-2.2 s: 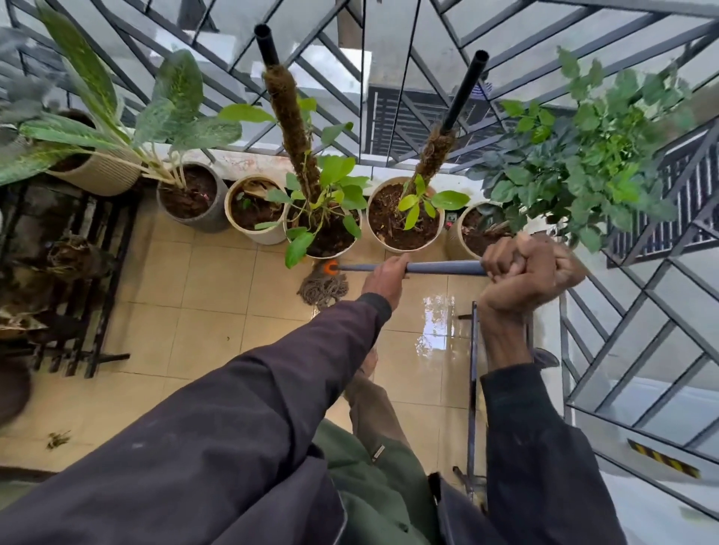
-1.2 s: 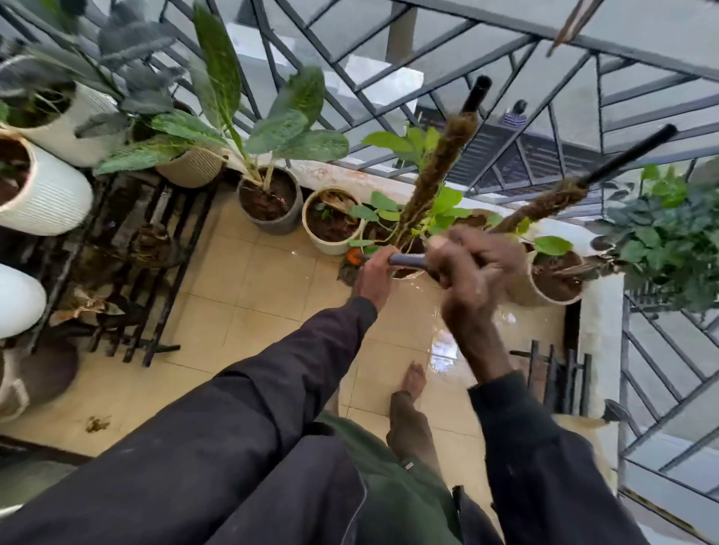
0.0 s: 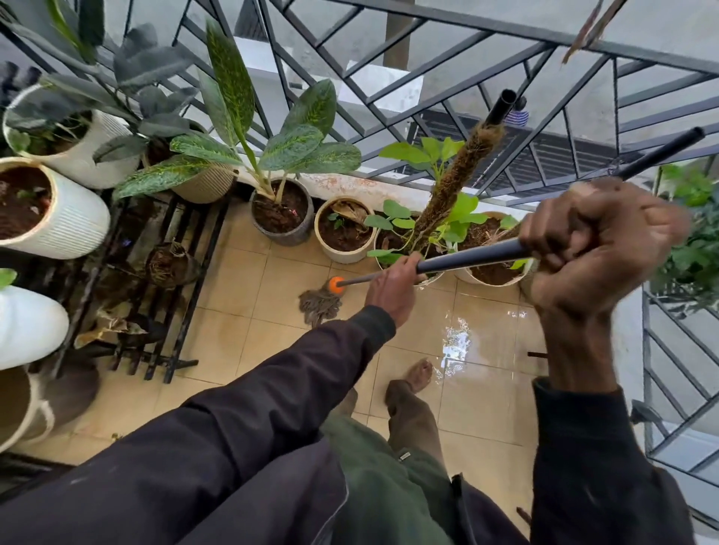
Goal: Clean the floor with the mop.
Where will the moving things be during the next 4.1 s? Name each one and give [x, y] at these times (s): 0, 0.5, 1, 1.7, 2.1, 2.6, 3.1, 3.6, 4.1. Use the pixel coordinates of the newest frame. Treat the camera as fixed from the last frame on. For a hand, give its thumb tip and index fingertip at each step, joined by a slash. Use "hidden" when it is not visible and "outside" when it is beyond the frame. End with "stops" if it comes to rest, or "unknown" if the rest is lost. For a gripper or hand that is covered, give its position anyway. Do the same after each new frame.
string mop with grey and orange handle: [409, 269] [417, 254] [386, 306] [435, 261] [423, 258] [369, 311] [407, 269] [425, 240] [393, 268]
left hand: [413, 275]/[418, 268] [423, 262]/[425, 259] [382, 310]/[389, 303] [436, 266]/[444, 258] [431, 267]/[434, 260] [372, 314]/[378, 307] [419, 273]/[419, 266] [427, 253]/[430, 248] [390, 278]/[394, 271]
right hand: [565, 198]/[572, 232] [507, 214]/[509, 242] [505, 266]/[512, 284] [601, 195]/[611, 237] [528, 212]/[527, 239] [485, 264]/[495, 287] [602, 171]/[606, 220] [513, 186]/[520, 210] [496, 209]/[513, 231]

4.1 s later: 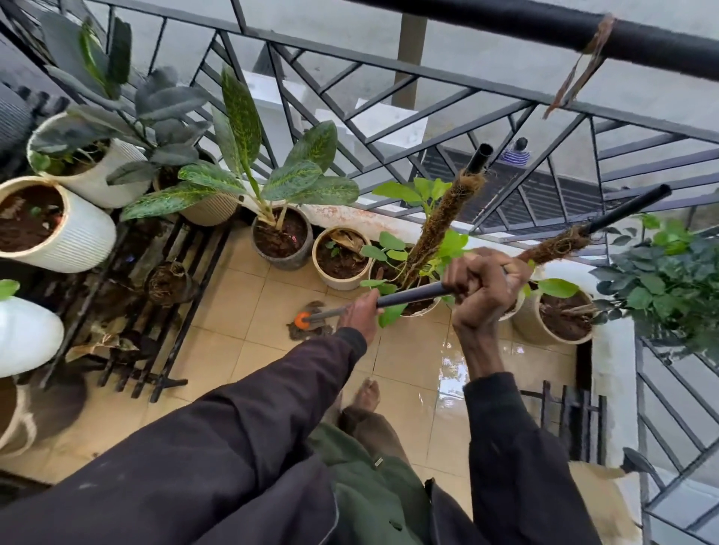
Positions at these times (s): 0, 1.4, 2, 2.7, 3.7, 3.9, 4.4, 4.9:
string mop with grey and orange handle: [373, 302] [243, 279] [277, 223] [255, 259] [248, 238] [210, 264] [169, 200] [159, 221]
left hand: [375, 309]/[380, 303] [273, 293]/[279, 283] [303, 248]/[310, 237] [278, 278]/[281, 272] [277, 255]/[283, 248] [242, 279]/[249, 271] [221, 222]/[225, 216] [204, 238]/[210, 232]
right hand: [461, 255]/[474, 277] [276, 205]/[276, 221] [286, 153]/[272, 172] [300, 181]/[295, 198] [288, 160]/[273, 169] [250, 187]/[240, 198] [143, 108]/[125, 125] [149, 133]/[131, 140]

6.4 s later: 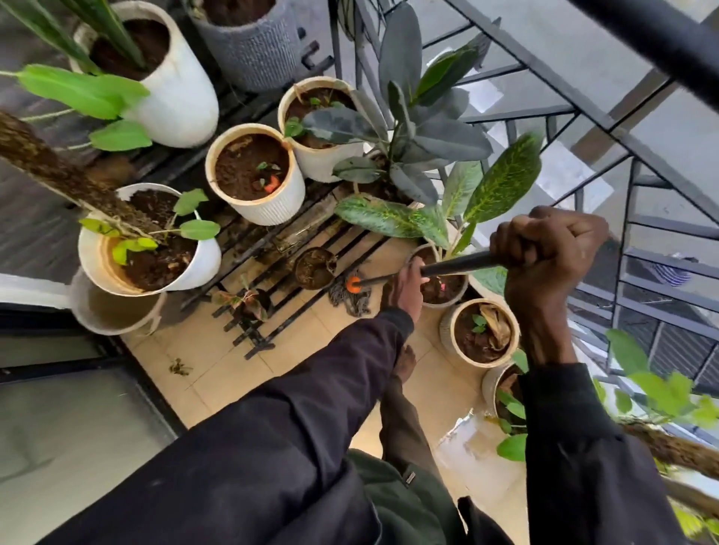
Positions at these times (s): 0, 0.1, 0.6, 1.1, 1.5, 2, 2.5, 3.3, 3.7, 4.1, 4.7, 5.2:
string mop with grey and orange handle: [416, 272] [397, 286] [348, 334] [434, 254] [469, 211] [445, 228] [289, 345] [226, 463] [169, 522] [100, 467] [55, 477] [60, 471]
left hand: [411, 282]/[416, 262] [396, 293]/[399, 273] [363, 327]/[364, 316] [432, 264]/[446, 249] [464, 224]/[471, 219] [439, 244]/[445, 231] [325, 324]/[322, 307] [270, 417]/[273, 393] [224, 465]/[226, 436] [159, 437]/[168, 412] [147, 433]/[149, 402] [149, 428]/[154, 400]
right hand: [505, 223]/[530, 248] [481, 238]/[502, 265] [426, 298]/[447, 335] [533, 219]/[545, 260] [555, 140]/[573, 154] [536, 155]/[563, 170] [244, 327]/[264, 366] [148, 526]/outside outside [34, 522]/outside outside outside

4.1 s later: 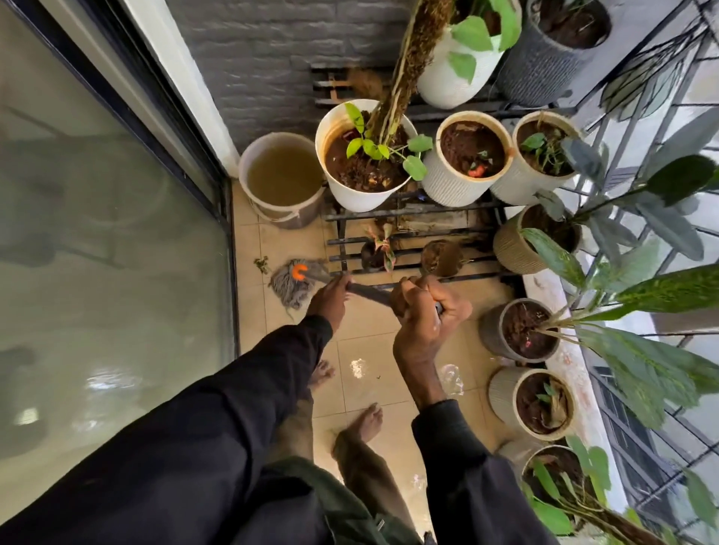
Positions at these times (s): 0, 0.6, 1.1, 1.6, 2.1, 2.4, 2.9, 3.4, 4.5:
string mop with grey and orange handle: [344, 285] [325, 269] [334, 267] [345, 298] [397, 401] outside outside outside hidden
left hand: [334, 299]/[350, 285] [329, 289]/[343, 267] [336, 286]/[348, 269] [353, 315]/[355, 303] [397, 388]/[390, 379] [457, 522]/[440, 480] outside outside outside
right hand: [409, 281]/[399, 310] [371, 191]/[359, 223] [398, 179]/[383, 205] [432, 255]/[414, 281] [659, 514]/outside outside unknown

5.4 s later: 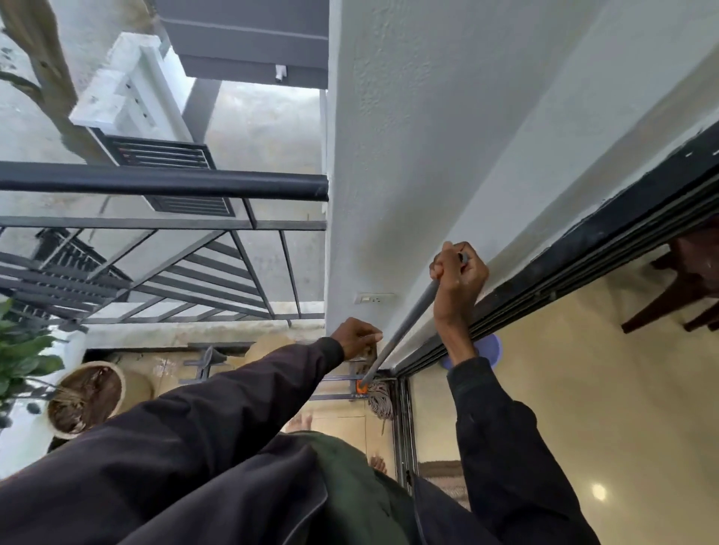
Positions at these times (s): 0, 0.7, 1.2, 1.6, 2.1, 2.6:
string mop with grey and orange handle: [402, 329] [408, 312] [416, 305] [415, 308] [416, 304] [411, 312]
left hand: [377, 338]/[376, 338] [349, 317]/[355, 319] [370, 287]/[377, 286] [356, 289]/[366, 286] [351, 274]/[362, 272] [344, 282]/[356, 280]
right hand: [448, 246]/[440, 265] [448, 230]/[450, 233] [449, 220]/[442, 235] [442, 250]/[440, 247] [441, 246]/[441, 254] [439, 257]/[437, 270]

